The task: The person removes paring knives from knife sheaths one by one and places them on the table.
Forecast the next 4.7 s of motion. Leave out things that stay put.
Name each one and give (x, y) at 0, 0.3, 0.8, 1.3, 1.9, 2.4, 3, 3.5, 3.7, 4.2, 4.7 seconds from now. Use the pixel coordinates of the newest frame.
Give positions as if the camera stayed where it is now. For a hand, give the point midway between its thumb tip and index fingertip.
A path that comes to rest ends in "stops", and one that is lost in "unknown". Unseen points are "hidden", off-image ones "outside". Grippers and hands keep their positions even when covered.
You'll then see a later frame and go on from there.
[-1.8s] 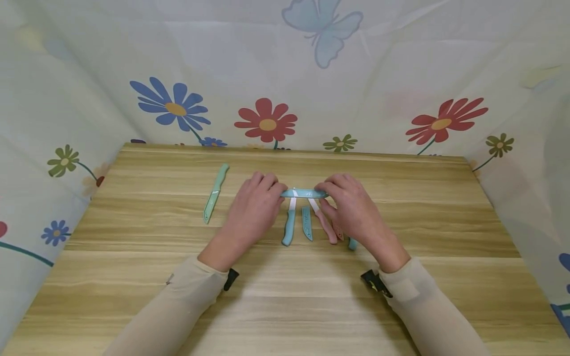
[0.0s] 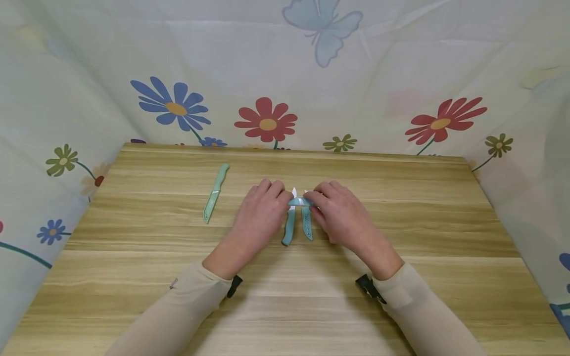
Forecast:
blue-handled paring knife: (294, 202) (294, 201) (293, 201) (292, 199) (290, 199) (288, 200) (286, 199) (284, 198) (283, 197) (281, 195) (278, 194)
left hand: (283, 202) (283, 202) (283, 202) (282, 201) (281, 201) (279, 200) (276, 200) (274, 199) (273, 199) (270, 196) (267, 194)

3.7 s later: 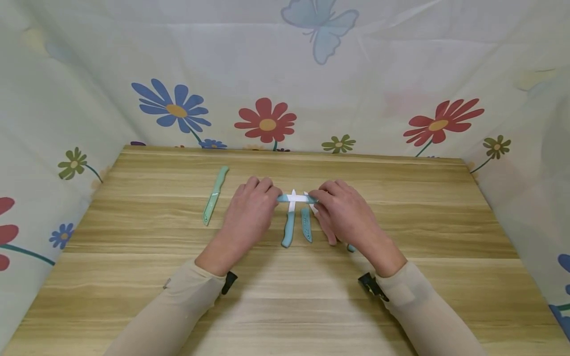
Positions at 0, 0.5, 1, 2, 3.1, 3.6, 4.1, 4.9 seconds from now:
blue-handled paring knife: (282, 198) (280, 190) (277, 190) (265, 189) (260, 206) (263, 203) (262, 201) (254, 221)
blue knife sheath: (313, 200) (314, 195) (316, 195) (310, 197) (277, 217) (275, 227) (274, 227) (273, 221)
left hand: (272, 200) (269, 196) (267, 195) (254, 197) (252, 207) (255, 208) (256, 208) (236, 187)
right hand: (306, 201) (308, 198) (310, 197) (299, 198) (269, 203) (271, 211) (272, 213) (264, 200)

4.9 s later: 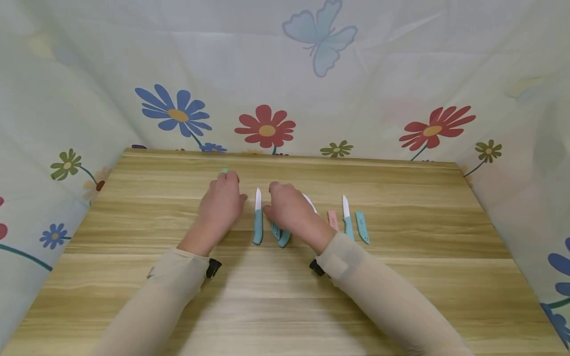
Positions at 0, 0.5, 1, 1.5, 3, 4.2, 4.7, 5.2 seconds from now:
green-handled paring knife: (224, 172) (224, 172) (222, 189) (220, 193) (213, 188) (217, 180) (229, 178) (247, 178)
green knife sheath: hidden hidden (214, 205) (218, 210) (225, 204) (229, 198) (243, 196) (264, 195)
left hand: (237, 190) (221, 176) (220, 177) (216, 176) (213, 178) (211, 173) (220, 162) (231, 163)
right hand: (264, 202) (253, 205) (247, 205) (244, 207) (228, 214) (233, 208) (245, 203) (261, 199)

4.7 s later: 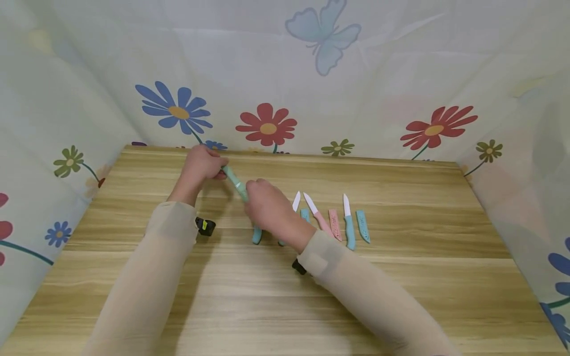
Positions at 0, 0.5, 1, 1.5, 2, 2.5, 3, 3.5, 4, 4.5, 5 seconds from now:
green-handled paring knife: (235, 180) (249, 178) (267, 183) (282, 189) (288, 192) (287, 194) (287, 193) (286, 193) (288, 195) (288, 197) (288, 201)
green knife sheath: (244, 195) (265, 193) (288, 193) (305, 194) (311, 195) (311, 196) (310, 195) (309, 195) (309, 196) (308, 198) (308, 202)
left hand: (221, 160) (232, 161) (246, 169) (256, 179) (260, 186) (259, 187) (263, 182) (276, 191) (279, 198) stops
right hand: (246, 202) (263, 198) (286, 196) (301, 197) (311, 197) (311, 199) (311, 198) (311, 197) (309, 198) stops

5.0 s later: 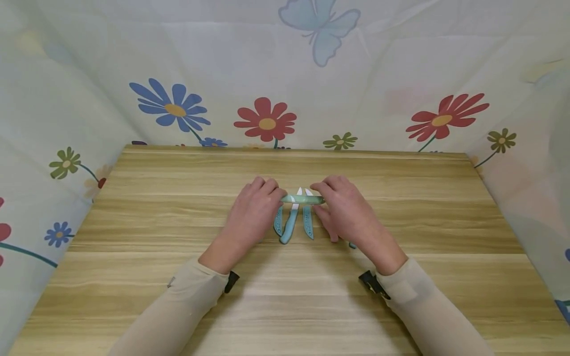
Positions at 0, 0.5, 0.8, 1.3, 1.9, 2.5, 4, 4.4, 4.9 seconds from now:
right hand: (306, 197) (300, 204) (300, 207) (299, 207) (300, 208) (301, 207) (302, 207) stops

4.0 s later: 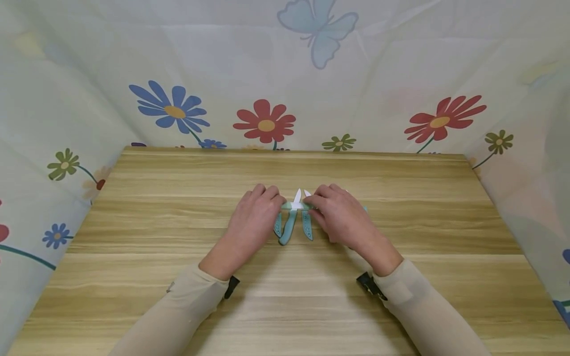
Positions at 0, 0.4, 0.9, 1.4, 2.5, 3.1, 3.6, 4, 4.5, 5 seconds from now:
green-handled paring knife: (287, 206) (283, 204) (282, 203) (280, 202) (275, 200) (266, 196) (251, 192) (238, 193) (228, 195) (226, 199)
green knife sheath: (307, 207) (309, 205) (312, 204) (314, 203) (316, 202) (316, 200) (302, 198) (282, 200) (255, 195) (244, 215)
left hand: (274, 205) (270, 204) (268, 205) (267, 204) (265, 201) (256, 196) (241, 196) (228, 197) (219, 200) (216, 202)
right hand: (301, 207) (304, 206) (304, 205) (306, 204) (309, 202) (309, 201) (293, 200) (274, 200) (247, 193) (236, 199)

